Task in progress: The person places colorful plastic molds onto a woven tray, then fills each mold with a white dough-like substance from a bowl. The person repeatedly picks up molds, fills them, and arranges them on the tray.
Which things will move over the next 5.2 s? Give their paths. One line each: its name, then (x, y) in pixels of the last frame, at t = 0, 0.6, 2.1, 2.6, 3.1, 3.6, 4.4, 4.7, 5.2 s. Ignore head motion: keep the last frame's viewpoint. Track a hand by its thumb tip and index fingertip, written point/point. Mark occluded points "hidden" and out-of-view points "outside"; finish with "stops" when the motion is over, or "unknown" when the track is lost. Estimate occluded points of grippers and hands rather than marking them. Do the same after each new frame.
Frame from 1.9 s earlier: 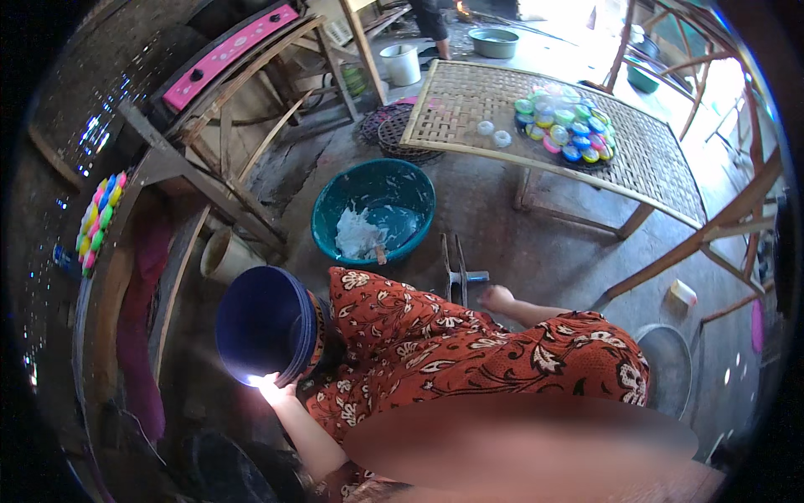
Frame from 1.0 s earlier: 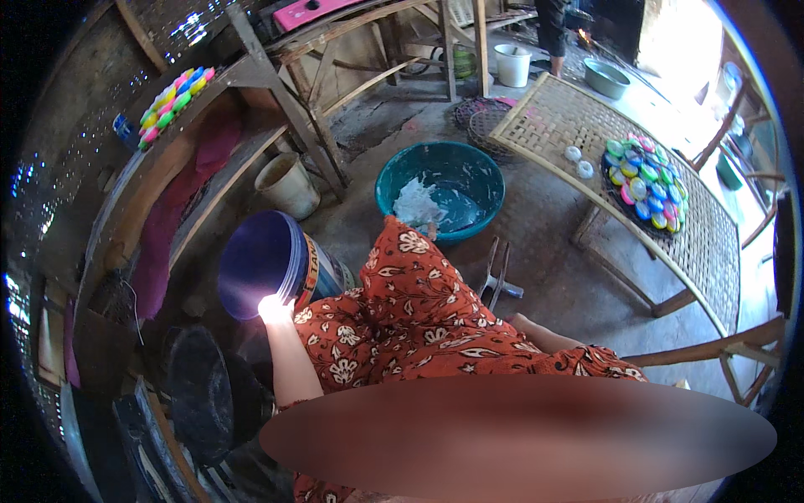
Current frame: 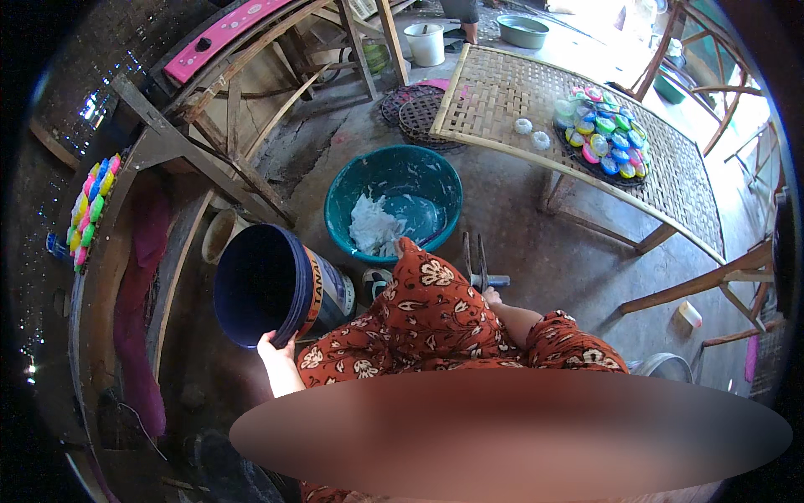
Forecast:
blue plastic bucket: (279, 288) (266, 311) (245, 312) (248, 290) (257, 276) (276, 259) (398, 174) (451, 162) (470, 166)
large black basin with handles: (232, 468) (232, 468) (232, 468) (232, 468) (232, 468) (249, 485) (266, 273) (330, 169) (410, 135)
teal basin of white dough: (393, 202) (393, 202) (351, 188) (319, 198) (319, 198) (319, 198) hidden hidden hidden
left hand: (270, 331)/(275, 324) (261, 355)/(266, 355) (267, 349)/(271, 349) (269, 340)/(265, 342) (238, 414)/(256, 398) (266, 452)/(268, 454) (308, 363)/(308, 357) (316, 314)/(318, 309) (323, 249)/(332, 232)
right hand: (479, 292)/(486, 292) (467, 297)/(492, 290) (394, 191)/(398, 190) (310, 248)/(318, 249) (321, 257)/(318, 249) (351, 241)/(349, 234) (411, 189)/(414, 182) (441, 200)/(455, 186) (453, 205)/(466, 199)

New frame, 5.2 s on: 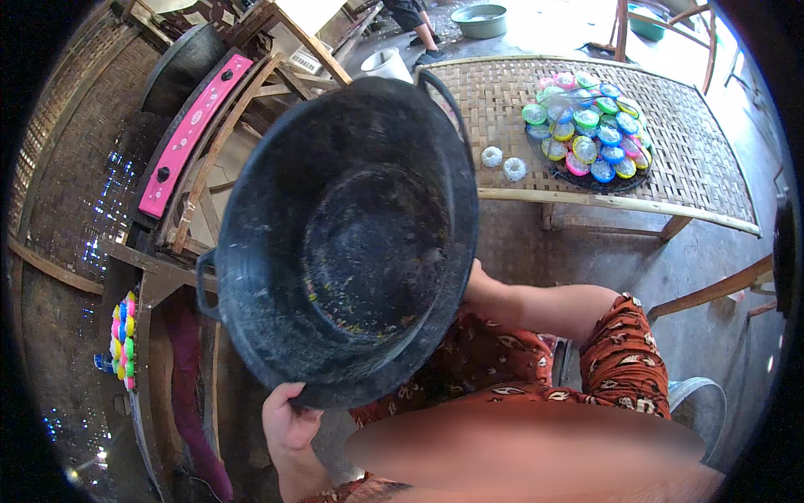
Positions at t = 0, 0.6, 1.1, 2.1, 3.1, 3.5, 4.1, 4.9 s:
blue plastic bucket: (428, 255) (457, 254) (457, 254) (457, 254) hidden hidden hidden hidden
dark round woven tray: (587, 161) (587, 161) (587, 161) (587, 161) (613, 113) (649, 109) (638, 17) outside
left hand: (292, 386)/(299, 365) (297, 358)/(311, 356) (289, 355)/(307, 353) (262, 376)/(282, 370) (281, 390)/(292, 380) (280, 383)/(294, 373) (283, 403)/(289, 387) (238, 398)/(233, 372)
right hand: (435, 285)/(454, 266) (468, 244)/(467, 225) (585, 112)/(584, 109) (612, 234)/(608, 226) (655, 107)/(660, 103) (691, 81)/(691, 86) unknown

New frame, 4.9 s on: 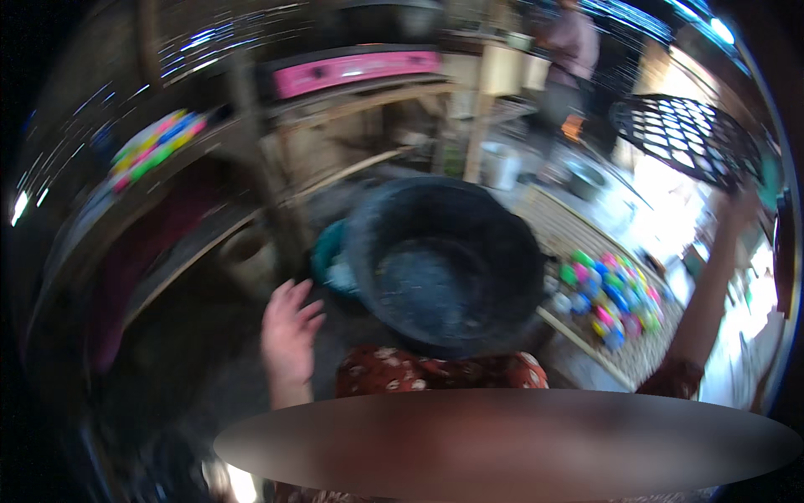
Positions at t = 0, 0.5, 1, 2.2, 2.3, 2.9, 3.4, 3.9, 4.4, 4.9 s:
large black basin with handles: (442, 264) (442, 264) (442, 264) (442, 264) (442, 264) (442, 264) (442, 264) (453, 256) (451, 262) (500, 246)
dark round woven tray: (686, 141) (276, 113) (49, 259) hidden hidden hidden hidden hidden hidden hidden
blue plastic mold: hidden hidden hidden (615, 274) (615, 274) (615, 274) (590, 268) (525, 240) (458, 303) (458, 303)
green plastic mold: (567, 272) (567, 272) (567, 272) (567, 272) (567, 272) (567, 272) (567, 272) (567, 272) (567, 258) (474, 297)
left hand: (287, 312)/(291, 286) (186, 286)/(190, 214) (60, 270)/(53, 269) (288, 299)/(278, 294) (305, 303)/(296, 303) (322, 334)/(322, 331) (310, 310)/(317, 309) (353, 209)/(343, 189) (376, 216)/(367, 195) (472, 209)/(471, 180)
right hand: (746, 172)/(742, 172) (452, 74)/(439, 65) (392, 199)/(375, 189) (597, 309)/(599, 321) (596, 308)/(603, 315) (564, 296)/(575, 282) (561, 291)/(575, 279) (551, 234)/(552, 222) (559, 270)/(563, 252) (557, 243)/(559, 224)

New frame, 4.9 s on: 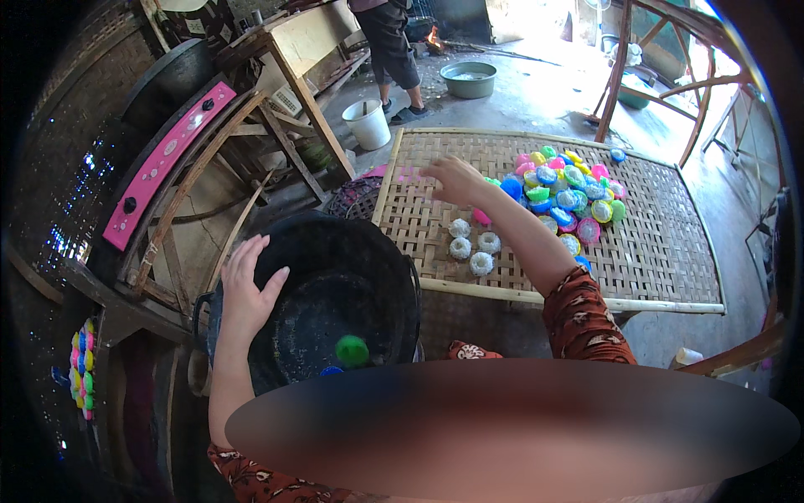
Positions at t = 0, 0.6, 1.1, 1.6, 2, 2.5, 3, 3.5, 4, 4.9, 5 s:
green plastic mold: (352, 351) (363, 370) stops
pink plastic mold: (481, 216) (431, 177) (367, 281) (306, 384) stops
blue plastic mold: hidden hidden (506, 222) (496, 225) (493, 201) (469, 191) (325, 268) (307, 286) (291, 303) stops
blue plastic mold: (511, 187) (511, 187) (511, 187) (511, 187) (506, 191) (501, 195) (497, 198) (412, 194) (334, 286) stops
blue plastic mold: hidden hidden hidden hidden hidden hidden hidden hidden (495, 208) (410, 160) (383, 170)
left hand: (280, 274)/(260, 242) (244, 305)/(225, 283) (225, 316)/(201, 294) (279, 275)/(258, 241) (413, 219)/(408, 185) (463, 185)/(459, 170) (328, 252)/(337, 238) (414, 199)/(411, 179) (340, 252)/(332, 223) (428, 179)/(411, 150) (402, 187)/(387, 166)
right hand: (435, 204)/(425, 179) (429, 209)/(422, 178) (507, 214)/(512, 206) (495, 236)/(491, 212) (494, 209)/(491, 184) (471, 173)/(470, 180) (504, 187)/(503, 185) (441, 177)/(437, 178) (498, 214)/(497, 203) (443, 160)/(440, 152) (457, 166)/(462, 152)

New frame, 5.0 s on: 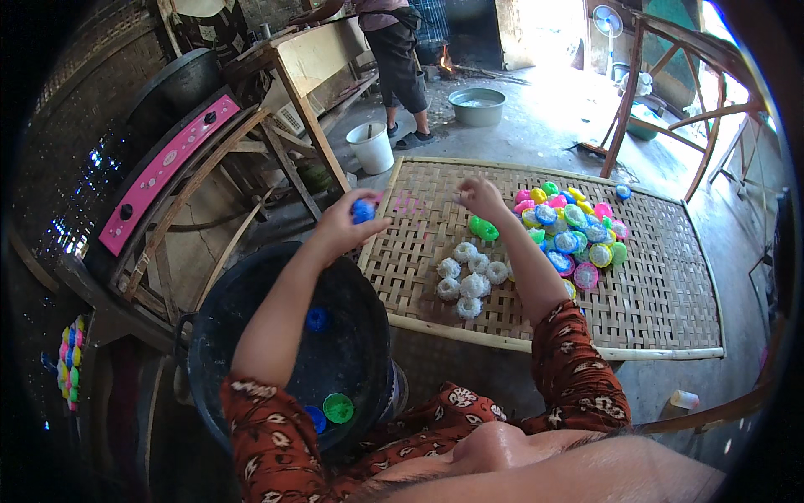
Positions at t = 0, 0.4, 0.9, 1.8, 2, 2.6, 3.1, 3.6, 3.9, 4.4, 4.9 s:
blue plastic mold: (363, 211) (317, 384) stops
green plastic mold: (479, 225) (474, 223) (451, 196) (392, 204) (348, 215) (353, 386) stops
green plastic mold: (489, 231) (489, 231) (489, 231) (442, 216) (412, 211) (320, 367) stops
green plastic mold: hidden hidden hidden hidden hidden (513, 241) (488, 241) (493, 225) (493, 226) (475, 216) (435, 217)
blue plastic mold: hidden hidden hidden hidden hidden hidden hidden hidden (509, 235) (495, 228) (464, 214)
left hand: (388, 227)/(375, 203) (311, 348)/(310, 297) (327, 306)/(322, 258) (412, 219)/(389, 191) (368, 230)/(352, 205) (316, 299)/(297, 249) (312, 310)/(293, 264) (346, 292)/(330, 247) (370, 286)/(358, 238) (475, 233)/(468, 202) (445, 226)/(428, 209)
right hand: (452, 202)/(459, 188) (469, 230)/(479, 214) (450, 203)/(458, 175) (425, 227)/(439, 195) (396, 215)/(403, 181) (518, 237)/(515, 231) (488, 252)/(487, 230) (489, 228)/(490, 209) (490, 230)/(492, 212) (490, 201)/(476, 202) (448, 221)/(446, 204)

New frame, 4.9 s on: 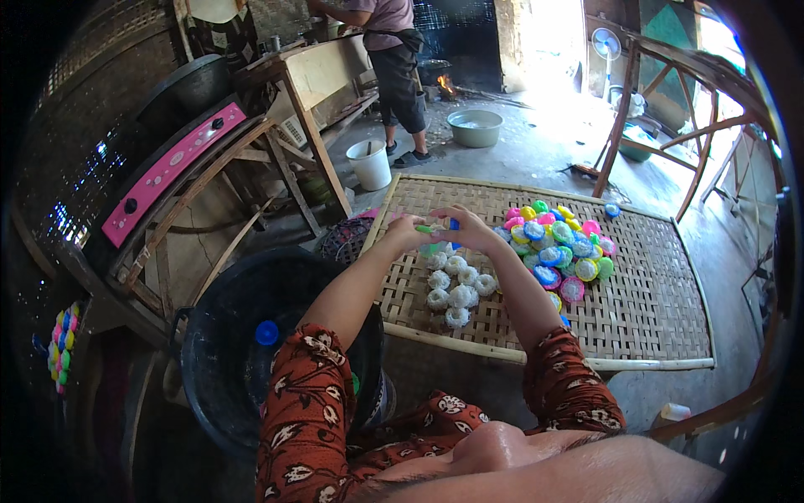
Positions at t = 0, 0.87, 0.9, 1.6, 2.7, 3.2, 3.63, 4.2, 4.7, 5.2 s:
green plastic mold: (427, 230) (411, 227) (409, 226) (386, 240) (299, 341) stops
blue plastic mold: (455, 228) (436, 236) (438, 234) (409, 243) (347, 358) stops
yellow plastic mold: (505, 279) (505, 279) (505, 279) (505, 279) (500, 291) (507, 286) (491, 264) (464, 230) (325, 382) (325, 382)
left hand: (436, 239)/(421, 223) (416, 231)/(400, 212) (418, 229)/(400, 210) (380, 202)/(378, 191) (285, 292)/(283, 268) (297, 294)/(297, 271) (297, 301)/(296, 277) (303, 300)/(303, 277) (271, 310)/(273, 278) (275, 312)/(272, 290)
right hand: (439, 234)/(438, 218) (417, 239)/(414, 222) (419, 239)/(417, 222) (392, 262)/(396, 240) (497, 285)/(509, 278) (510, 276)/(515, 274) (498, 260)/(491, 251) (464, 239)/(468, 223) (454, 286)/(459, 270) (523, 293)/(525, 278)

